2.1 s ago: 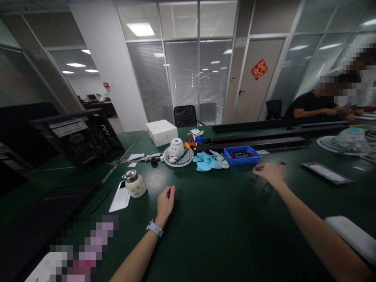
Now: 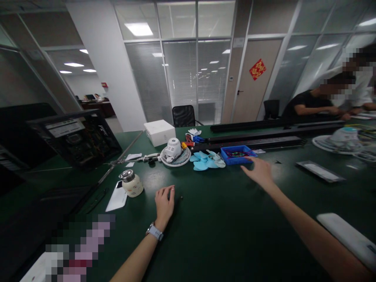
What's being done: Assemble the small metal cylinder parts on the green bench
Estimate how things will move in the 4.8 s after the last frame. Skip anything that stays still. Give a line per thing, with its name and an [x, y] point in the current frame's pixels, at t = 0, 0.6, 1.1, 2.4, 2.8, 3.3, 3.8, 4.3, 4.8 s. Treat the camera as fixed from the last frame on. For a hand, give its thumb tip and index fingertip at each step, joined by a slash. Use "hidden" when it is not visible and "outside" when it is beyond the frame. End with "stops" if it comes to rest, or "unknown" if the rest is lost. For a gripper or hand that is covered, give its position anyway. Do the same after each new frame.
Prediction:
small metal cylinder: [240, 176] [252, 183] stops
small metal cylinder: [264, 184] [264, 184] [264, 184] [256, 182] [197, 195] [197, 196] [197, 196] [260, 186] [262, 188]
tiny dark screw: [182, 197] [189, 189] [256, 170] hidden hidden hidden hidden hidden hidden
tiny dark screw: hidden hidden hidden hidden hidden [195, 188] [184, 197] stops
left hand: [173, 189]/[174, 186] [172, 189]/[174, 189] [173, 189]/[174, 190] [174, 189]/[174, 190] [196, 199]/[195, 189] [193, 189]/[193, 187] [183, 199]/[183, 196] [174, 195]/[178, 193] [171, 195]/[176, 194]
right hand: [240, 168]/[241, 161] [193, 188]/[192, 187] [257, 170]/[259, 170] [246, 187]/[251, 183] [197, 200]/[196, 190] [194, 202]/[195, 192] [194, 203]/[195, 192] [255, 189]/[259, 182] [216, 196]/[216, 189]

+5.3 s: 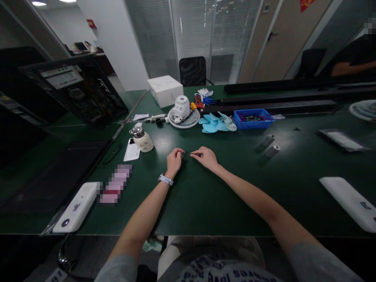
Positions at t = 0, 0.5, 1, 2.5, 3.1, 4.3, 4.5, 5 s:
small metal cylinder: [273, 151] [273, 151] [273, 151] [201, 159] [207, 156] [274, 150] stops
tiny dark screw: [190, 154] [278, 145] [276, 145] hidden [189, 154] [187, 156] [187, 156] [191, 152]
left hand: [179, 153]/[184, 152] [180, 153]/[185, 153] [180, 153]/[185, 153] [202, 156]/[199, 153] [187, 154]/[185, 153] [181, 150]/[181, 151] stops
right hand: [193, 154]/[193, 153] [280, 146]/[280, 144] [277, 147]/[278, 144] [199, 164]/[199, 154] [203, 159]/[205, 153] [262, 134]/[266, 129] [216, 147]/[214, 141] [193, 153]/[193, 152]

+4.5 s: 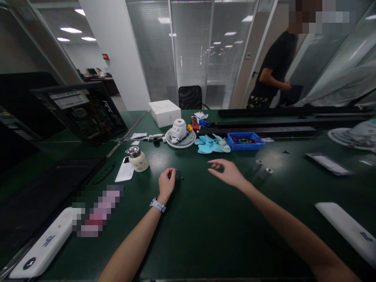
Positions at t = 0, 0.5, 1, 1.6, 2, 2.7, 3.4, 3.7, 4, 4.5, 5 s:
small metal cylinder: [267, 173] [267, 173] [267, 173] [267, 173] [267, 173] [205, 176] [202, 178] [202, 177] [202, 177] [228, 173] [227, 173]
tiny dark screw: [182, 178] [187, 173] [258, 161] hidden hidden hidden hidden [192, 170] [186, 177] stops
left hand: [175, 170]/[176, 171] [174, 171]/[176, 172] [175, 170]/[176, 171] [175, 171]/[176, 172] [175, 171]/[176, 171] [176, 171]/[176, 172] [202, 176]/[200, 173] [190, 172]/[189, 170] [184, 179]/[183, 176] [175, 171]/[176, 172] [176, 171]/[176, 173]
right hand: [211, 169]/[209, 163] [189, 175]/[188, 174] [260, 160]/[260, 160] [260, 159]/[261, 160] [260, 167]/[272, 161] [200, 181]/[203, 174] [200, 184]/[204, 168] [200, 184]/[203, 170] [200, 183]/[203, 171] [232, 174]/[233, 171] [227, 177]/[228, 169]

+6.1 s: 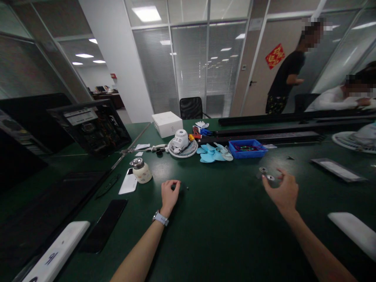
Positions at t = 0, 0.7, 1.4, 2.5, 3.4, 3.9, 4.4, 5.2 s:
small metal cylinder: [261, 173] [261, 173] [261, 173] [204, 188] [203, 188] [203, 188] [257, 166] [261, 173]
tiny dark screw: [187, 188] [208, 180] [269, 176] hidden hidden hidden hidden hidden
left hand: [178, 182]/[179, 184] [178, 181]/[179, 184] [179, 182]/[179, 184] [179, 182]/[179, 184] [187, 183]/[187, 181] [183, 183]/[182, 178] [179, 180]/[183, 185] [179, 180]/[182, 184]
right hand: [261, 177]/[273, 168] [211, 181]/[209, 180] [270, 178]/[268, 177] [200, 191]/[201, 184] [204, 196]/[205, 183] [200, 195]/[201, 183] [253, 168]/[258, 165] [192, 191]/[191, 182]

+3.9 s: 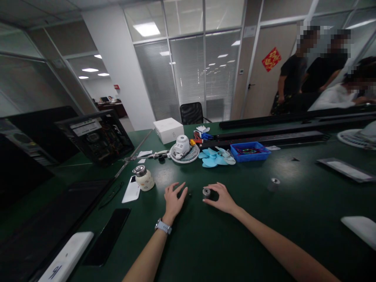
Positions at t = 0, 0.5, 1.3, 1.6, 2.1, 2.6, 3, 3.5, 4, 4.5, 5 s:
small metal cylinder: [206, 193] [261, 168] [265, 175] stops
small metal cylinder: [274, 184] [274, 184] [274, 184] [274, 184] [274, 184] [274, 184] [272, 183] [229, 190] [206, 198] stops
tiny dark screw: [190, 194] [190, 194] [190, 194] [191, 192] [267, 169] [265, 170] hidden hidden hidden hidden hidden
left hand: [186, 190]/[185, 184] [182, 186]/[185, 191] [182, 186]/[185, 191] [182, 187]/[185, 191] [183, 187]/[186, 191] [183, 187]/[186, 192] [183, 187]/[186, 191] [184, 187]/[186, 191] [192, 190]/[191, 186] [201, 192]/[202, 190] [192, 198]/[191, 194]
right hand: [204, 201]/[204, 189] [256, 170]/[262, 168] [195, 197]/[194, 188] [192, 192]/[192, 191] [269, 169]/[269, 168] [265, 169]/[267, 171] [266, 181]/[274, 176] [225, 196]/[227, 188] [203, 210]/[203, 188] [203, 206]/[205, 191] [203, 206]/[204, 192]

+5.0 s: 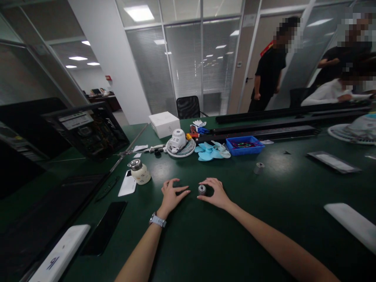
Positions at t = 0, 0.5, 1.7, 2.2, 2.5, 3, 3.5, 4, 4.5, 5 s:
small metal cylinder: [259, 168] [259, 168] [259, 168] [259, 168] [259, 168] [259, 168] [257, 170] [206, 188] stops
small metal cylinder: [202, 190] [243, 182] [267, 178] stops
tiny dark screw: [190, 190] [188, 191] [196, 187] [271, 173] [271, 173] [269, 173] hidden hidden hidden hidden
left hand: [188, 191]/[187, 187] [178, 180]/[180, 186] [179, 181]/[181, 187] [179, 181]/[180, 187] [180, 181]/[181, 187] [179, 182]/[181, 187] [179, 182]/[181, 187] [181, 182]/[182, 186] [205, 186]/[204, 182] [190, 191]/[189, 188]
right hand: [199, 198]/[200, 184] [240, 185]/[242, 178] [197, 189]/[197, 188] [272, 173]/[272, 172] [272, 173]/[271, 172] [269, 175]/[272, 173] [256, 165]/[260, 165] [204, 188]/[201, 176] [202, 197]/[203, 180] [203, 196]/[204, 181]

